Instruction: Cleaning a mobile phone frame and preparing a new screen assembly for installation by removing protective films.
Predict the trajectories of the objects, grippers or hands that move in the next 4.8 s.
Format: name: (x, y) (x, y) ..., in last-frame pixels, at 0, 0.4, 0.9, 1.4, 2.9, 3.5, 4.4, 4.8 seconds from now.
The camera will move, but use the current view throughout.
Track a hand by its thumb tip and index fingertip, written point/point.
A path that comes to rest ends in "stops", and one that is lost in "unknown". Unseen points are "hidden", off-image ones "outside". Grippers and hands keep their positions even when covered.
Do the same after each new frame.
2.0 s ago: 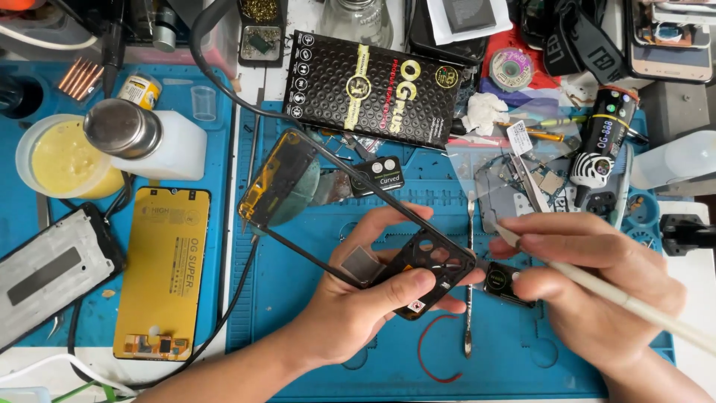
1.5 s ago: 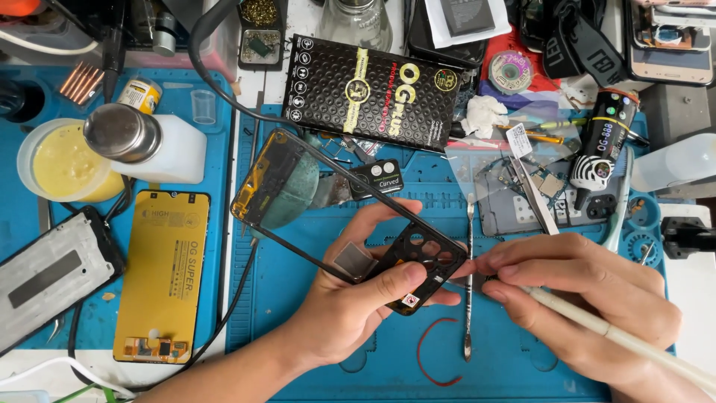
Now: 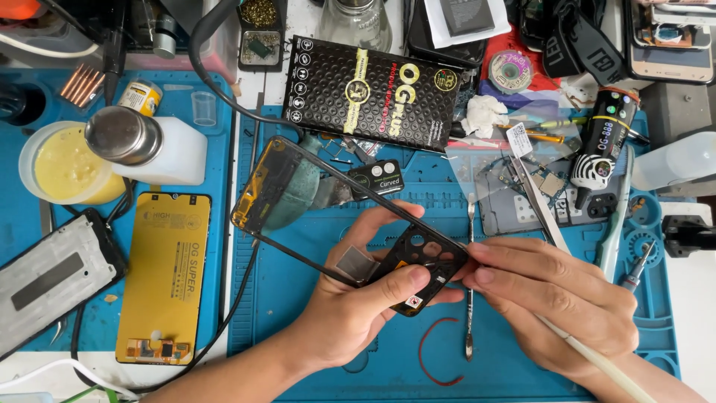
black phone mid-frame: (350, 227) (349, 226) (353, 226) (354, 236) (374, 212) (357, 220) stops
craft knife with cream handle: (565, 338) (550, 338) (599, 300) (519, 312) (545, 295) (619, 252) (582, 335) (580, 338)
left hand: (422, 273)/(422, 216) (422, 271)/(422, 213) (427, 268)/(424, 217) (436, 274)/(436, 227) (414, 243)/(438, 200) (427, 264)/(448, 217) (420, 261)/(444, 213) (421, 261)/(441, 208)
right hand: (481, 293)/(479, 274) (465, 288)/(484, 268) (532, 252)/(507, 213) (475, 252)/(479, 252) (478, 266)/(510, 246) (560, 217)/(528, 195) (503, 284)/(485, 285) (498, 278)/(482, 281)

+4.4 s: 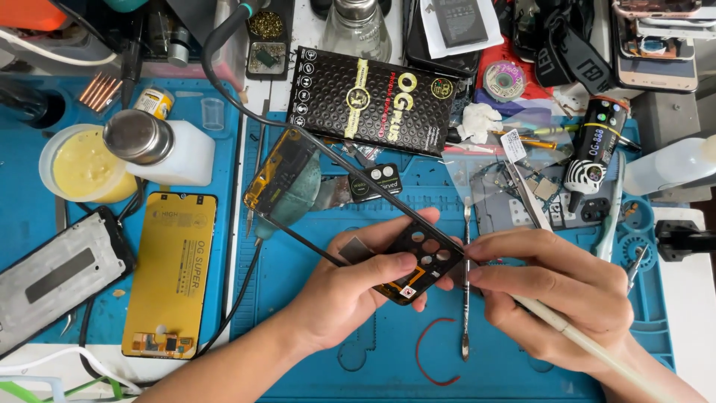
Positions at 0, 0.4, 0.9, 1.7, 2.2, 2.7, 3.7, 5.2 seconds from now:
black phone mid-frame: (354, 217) (350, 216) (357, 228) (379, 246) (369, 237) (418, 285) (439, 313) (393, 230)
craft knife with cream handle: (565, 328) (563, 332) (564, 337) (546, 347) (549, 347) (545, 347) (570, 334) (583, 276)
left hand: (412, 259)/(437, 215) (413, 258)/(434, 210) (425, 276)/(449, 233) (450, 305)/(473, 284) (436, 292)/(457, 245) (464, 346)/(469, 355) (456, 371)/(503, 361) (367, 207)/(457, 242)
right hand: (491, 280)/(474, 281) (486, 275)/(471, 278) (481, 292)/(466, 270) (477, 294)/(462, 281) (475, 280)/(464, 276) (480, 285)/(470, 282) (488, 264)/(491, 258) (524, 247)/(506, 228)

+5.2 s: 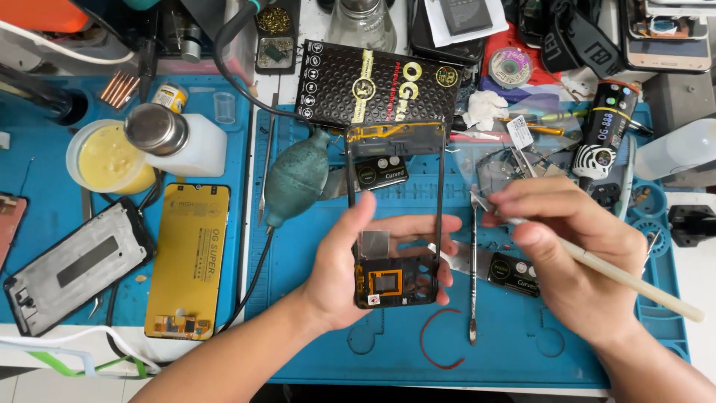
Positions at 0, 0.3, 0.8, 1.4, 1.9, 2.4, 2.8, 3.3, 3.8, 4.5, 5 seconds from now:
black phone mid-frame: (397, 216) (396, 214) (394, 213) (398, 220) (411, 226) (410, 224) (410, 225) (409, 229) (398, 215) stops
craft knife with cream handle: (584, 256) (558, 283) (530, 307) (532, 315) (555, 295) (578, 306) (577, 301) (576, 302) (631, 198) (488, 221) (488, 221)
left hand: (371, 193)/(460, 227) (336, 176)/(462, 231) (337, 181)/(456, 224) (338, 197)/(459, 235) (359, 202)/(462, 243) (355, 194)/(464, 248) (357, 186)/(468, 254) (358, 184)/(469, 259) (343, 177)/(454, 233) stops
right hand: (524, 229)/(507, 211) (477, 250)/(477, 241) (464, 254)/(466, 255) (467, 259)/(469, 244) (483, 234)/(482, 228) (496, 239)/(484, 240) (490, 243)/(484, 238) (489, 246)/(484, 236) (535, 198)/(547, 185) (525, 229)/(531, 206) (630, 206)/(646, 198)

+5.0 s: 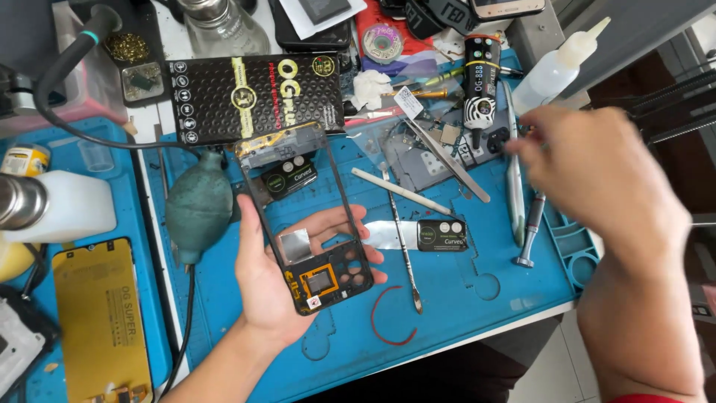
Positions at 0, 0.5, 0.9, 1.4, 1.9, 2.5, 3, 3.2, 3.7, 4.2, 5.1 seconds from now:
black phone mid-frame: (304, 219) (304, 221) (298, 215) (315, 220) (310, 221) (314, 221) (309, 217) (308, 217) (313, 219) (319, 216) (310, 220)
pale green toothbrush: (514, 168) (504, 148) (419, 209) (418, 198) (413, 176) (420, 203) (433, 170) (427, 207) (427, 184) (382, 178) (382, 178)
left hand: (244, 198)/(366, 214) (234, 196)/(368, 225) (229, 190)/(359, 206) (247, 190)/(368, 202) (242, 193)/(361, 206) (244, 189)/(366, 202) (239, 189)/(360, 196) (239, 189)/(358, 193) (244, 191)/(363, 198) (245, 204)/(361, 193) (240, 210)/(359, 193)
right hand: (517, 147)/(529, 135) (516, 181)/(495, 125) (441, 222)/(389, 204) (439, 214)/(386, 198) (433, 188)/(387, 163) (436, 211)/(395, 204) (443, 164)/(421, 167) (439, 196)/(412, 208) (434, 193)/(408, 162) (362, 225)/(359, 213) (471, 146)/(479, 148)

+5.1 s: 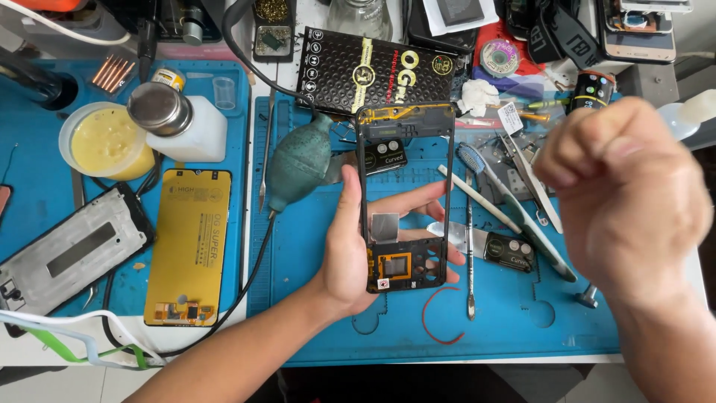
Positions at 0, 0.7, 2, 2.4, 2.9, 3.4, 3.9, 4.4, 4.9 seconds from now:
craft knife with cream handle: (487, 205) (487, 205) (487, 205) (557, 202) (551, 213) (549, 217) (549, 222) (547, 225) (550, 228)
left hand: (351, 171)/(454, 187) (351, 174)/(452, 196) (347, 154)/(454, 190) (348, 158)/(459, 195) (354, 160)/(470, 206) stops
right hand: (605, 164)/(611, 167) (471, 169)/(465, 171) (496, 215)/(486, 195) (535, 223)/(540, 205) (491, 232)/(503, 214) (483, 225)/(491, 212) (486, 226)/(493, 215) (483, 231)/(490, 222) (485, 231)/(488, 221)

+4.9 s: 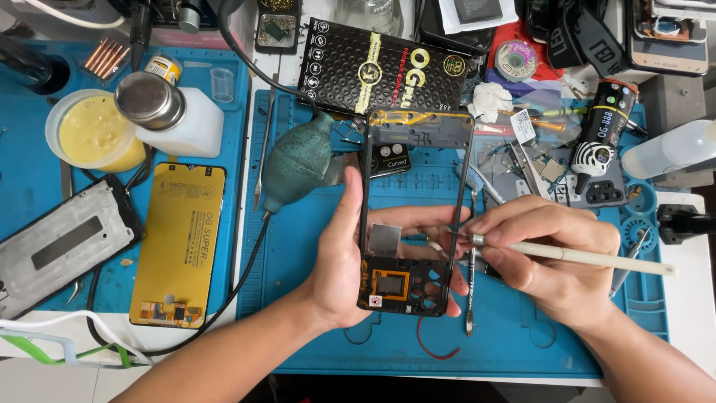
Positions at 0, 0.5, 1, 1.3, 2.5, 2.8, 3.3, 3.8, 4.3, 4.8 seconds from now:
black phone mid-frame: (414, 213) (406, 203) (407, 205) (406, 206) (379, 191) (377, 195) (377, 199) (419, 244) (422, 242) (444, 271)
craft knife with cream handle: (559, 253) (554, 257) (556, 260) (558, 258) (525, 319) (520, 321) (502, 323) (531, 311) (530, 313) (580, 304)
left hand: (356, 170)/(472, 222) (345, 168)/(464, 209) (344, 167)/(465, 207) (343, 167)/(464, 208) (416, 234)/(440, 192) (422, 236)/(437, 193) (427, 238)/(440, 207) (463, 293)/(475, 270) (463, 292)/(480, 264) (471, 320)/(498, 302)
right hand: (489, 250)/(493, 240) (478, 255)/(483, 246) (484, 263)/(485, 255) (486, 261)/(490, 254) (472, 285)/(485, 279) (469, 285)/(484, 275) (455, 276)/(470, 273) (490, 253)/(503, 262) (491, 254)/(503, 263) (526, 250)/(551, 251)

